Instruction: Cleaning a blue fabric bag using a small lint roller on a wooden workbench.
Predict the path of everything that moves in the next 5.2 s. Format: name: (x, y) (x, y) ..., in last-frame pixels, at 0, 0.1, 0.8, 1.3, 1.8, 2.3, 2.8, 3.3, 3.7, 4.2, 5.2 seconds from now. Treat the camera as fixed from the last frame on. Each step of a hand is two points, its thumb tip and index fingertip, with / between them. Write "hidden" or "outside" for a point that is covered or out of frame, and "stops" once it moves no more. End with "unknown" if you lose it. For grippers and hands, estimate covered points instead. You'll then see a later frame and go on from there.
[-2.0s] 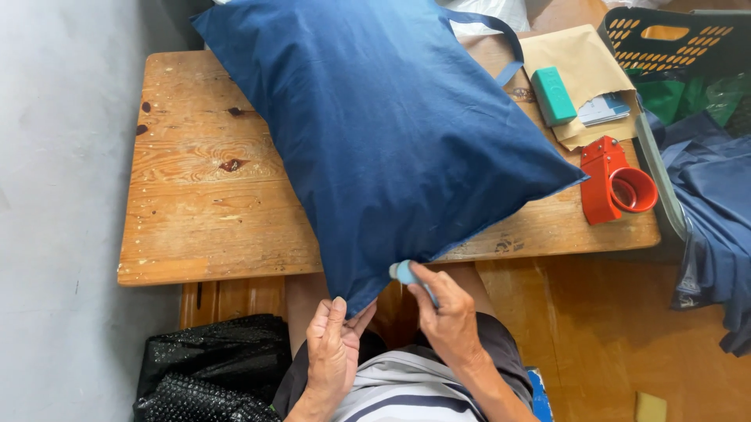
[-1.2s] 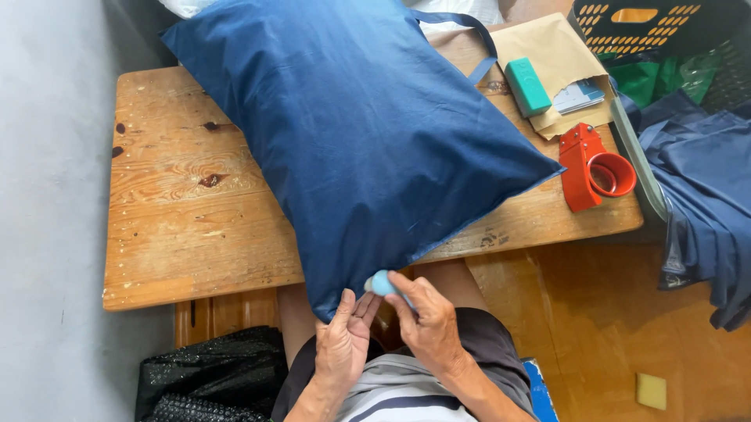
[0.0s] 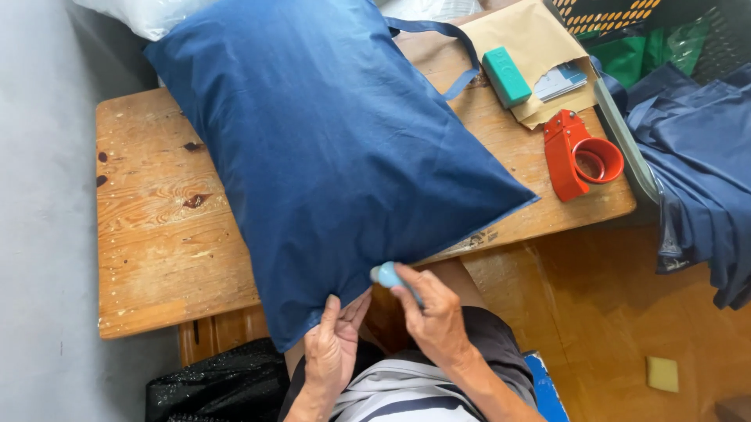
small light blue brush: (393, 279) (421, 266) (367, 291) (409, 274) (428, 269) (500, 268) (434, 270) (409, 290) (454, 264) (458, 271) (515, 250)
left hand: (334, 297)/(354, 281) (321, 303)/(334, 283) (345, 289)/(366, 282) (372, 262)/(388, 260) (376, 270)/(396, 269) (379, 265)/(412, 260) (398, 266)/(419, 260) (388, 272)/(408, 283) (420, 258)/(436, 253) (411, 253)/(439, 260) (478, 240)/(493, 238)
right hand: (394, 287)/(394, 266) (422, 275)/(424, 255) (372, 304)/(369, 282) (412, 291)/(419, 265) (429, 286)/(439, 260) (499, 285)/(516, 263) (432, 285)/(436, 260) (414, 304)/(412, 280) (456, 279)/(464, 257) (461, 287)/(467, 261) (514, 261)/(522, 243)

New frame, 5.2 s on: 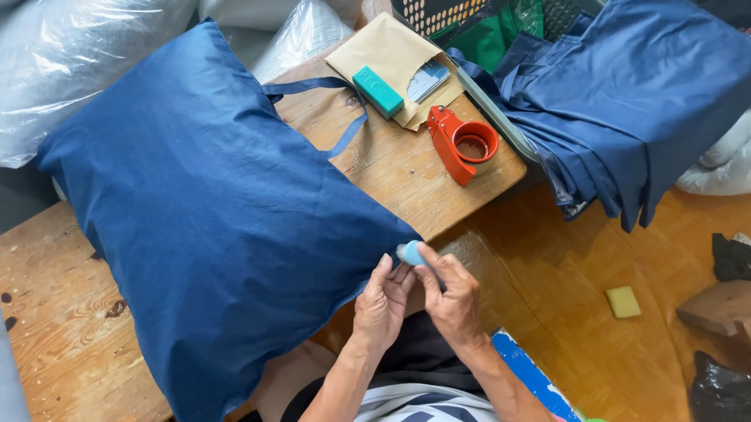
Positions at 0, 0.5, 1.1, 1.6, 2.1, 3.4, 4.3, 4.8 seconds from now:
blue fabric bag: (218, 211) (209, 213) (209, 236) (194, 239) (186, 221) (180, 231) (185, 226) (184, 223)
small light blue brush: (417, 256) (439, 249) (375, 282) (323, 272) (280, 239) (322, 289) (301, 360) (299, 355)
left hand: (387, 256)/(402, 248) (369, 281)/(388, 272) (312, 369)/(322, 364) (231, 346)/(202, 363) (187, 314)/(165, 323) (272, 318)/(264, 304) (281, 346)/(280, 322) (297, 376)/(283, 351)
right hand: (420, 266)/(420, 247) (441, 259)/(443, 238) (374, 298)/(379, 265) (308, 298)/(319, 279) (266, 265)/(276, 249) (312, 312)/(311, 290) (311, 372)/(300, 337) (308, 365)/(295, 334)

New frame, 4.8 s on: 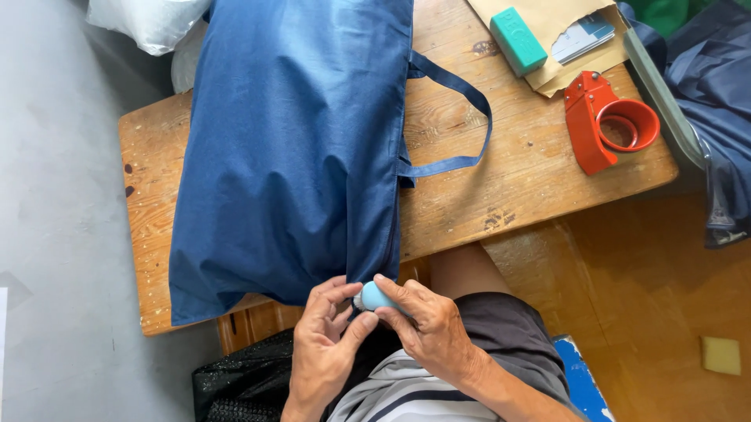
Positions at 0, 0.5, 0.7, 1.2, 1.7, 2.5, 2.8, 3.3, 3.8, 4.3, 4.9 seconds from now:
blue fabric bag: (299, 138) (294, 141) (294, 140) (289, 144) (288, 149) (286, 147) (289, 145) (293, 143) (298, 143) (295, 146) (292, 165)
small light blue brush: (377, 298) (389, 316) (391, 288) (389, 341) (394, 317) (400, 286) (399, 263) (383, 254) (392, 195) (401, 176) (402, 217)
left hand: (371, 317)/(361, 289) (373, 319)/(367, 298) (370, 318)/(366, 297) (372, 320)/(371, 305) (384, 324)/(370, 309) (373, 322)/(355, 310) (364, 331)/(371, 298) (368, 301)/(355, 259) (361, 288)/(356, 268) (357, 308)/(350, 284) (331, 321)/(325, 306)
right hand: (382, 309)/(378, 277) (397, 332)/(394, 298) (393, 301)/(395, 268) (395, 350)/(381, 320) (404, 330)/(395, 294) (406, 301)/(403, 266) (398, 276)/(398, 242) (381, 267)/(382, 236) (387, 207)/(392, 179) (398, 187)/(405, 158) (398, 231)/(399, 210)

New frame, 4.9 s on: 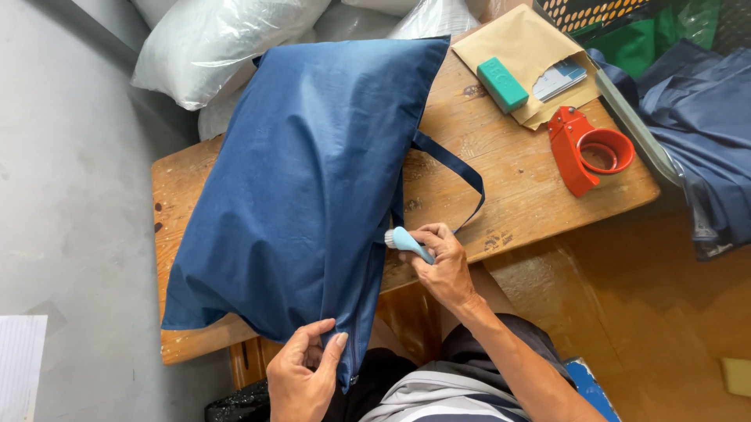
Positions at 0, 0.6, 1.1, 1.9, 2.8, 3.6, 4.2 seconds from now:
small light blue brush: (406, 241) (406, 240) (387, 274) (379, 275) (379, 278) (572, 310) (525, 303)
left hand: (342, 338)/(337, 324) (350, 297)/(342, 281) (355, 297)/(340, 275) (354, 299)/(341, 275) (356, 297)/(341, 274) (359, 281)/(338, 261) (368, 232)/(381, 239)
right hand: (403, 254)/(402, 235) (409, 250)/(413, 246) (365, 288)/(374, 284) (363, 285)/(383, 290) (368, 288)/(383, 290) (571, 320)/(587, 319) (535, 312)/(518, 294)

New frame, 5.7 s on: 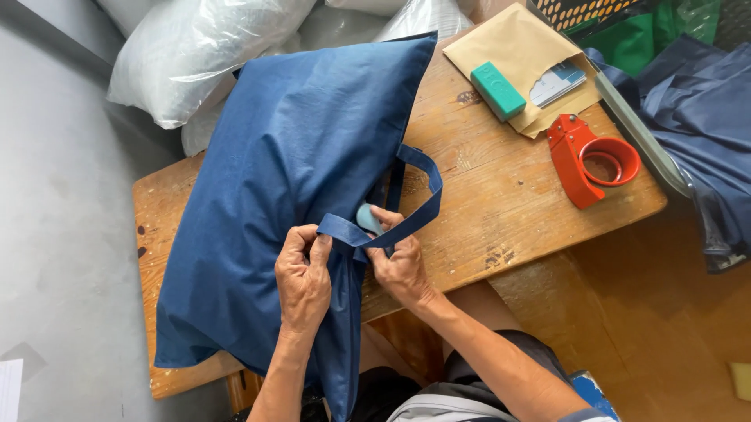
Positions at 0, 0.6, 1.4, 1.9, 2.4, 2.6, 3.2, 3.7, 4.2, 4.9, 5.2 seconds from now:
blue fabric bag: (293, 211) (290, 237) (294, 206) (294, 203) (290, 200) (290, 202) (287, 208) (287, 211) (286, 215) stops
small light blue brush: (370, 220) (383, 282) (350, 249) (341, 246) (350, 177) (327, 271) (358, 244) (361, 253) (356, 229) (341, 246) (342, 235)
left hand: (323, 230)/(332, 242) (286, 245)/(285, 236) (245, 173)/(249, 173) (243, 171)/(247, 171) (238, 172)/(242, 170) (242, 170)/(245, 167) (243, 170)/(246, 169) (250, 171)/(253, 167) stops
right hand: (363, 234)/(369, 205) (379, 296)/(379, 274) (359, 253)/(350, 242) (348, 253)/(338, 238) (357, 180)/(348, 167) (342, 271)/(331, 257) (351, 255)/(360, 248) (365, 257)/(356, 246) (361, 253)/(354, 230) (352, 245)/(343, 249) (351, 240)/(339, 236)

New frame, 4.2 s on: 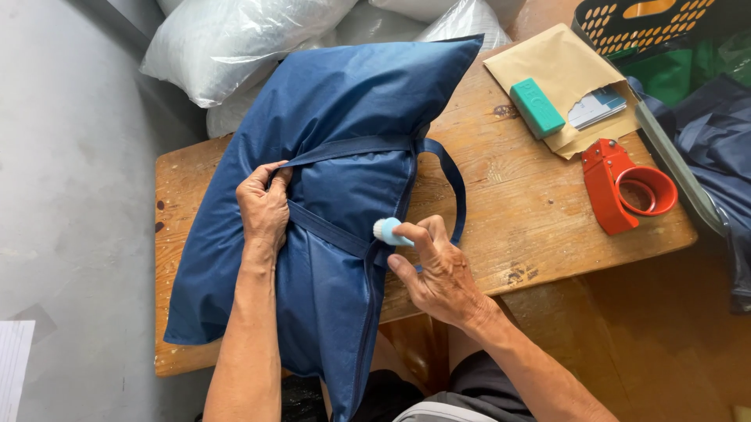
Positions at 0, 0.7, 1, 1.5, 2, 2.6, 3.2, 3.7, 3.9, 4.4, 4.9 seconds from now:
blue fabric bag: (317, 209) (318, 209) (318, 211) (317, 208) (322, 228) (333, 230) (335, 223) (334, 221) (337, 222) (330, 224) (327, 223)
small light blue brush: (393, 232) (376, 248) (379, 236) (409, 237) (362, 368) (481, 254) (438, 248) (375, 275) (391, 264) (421, 239) (480, 205)
left hand: (289, 162)/(291, 160) (289, 162)/(292, 159) (290, 162)/(294, 160) (289, 162)/(293, 160) (287, 205)/(299, 177) (361, 174)/(349, 177) (358, 153)/(349, 161) stops
right hand: (395, 257)/(391, 233) (388, 248)/(377, 251) (388, 243)/(375, 237) (384, 264)/(405, 238) (388, 367)/(380, 365) (442, 268)/(472, 253) (437, 267)/(446, 239) (383, 288)/(383, 279) (400, 277)/(400, 266) (429, 250)/(432, 240) (487, 218)/(496, 208)

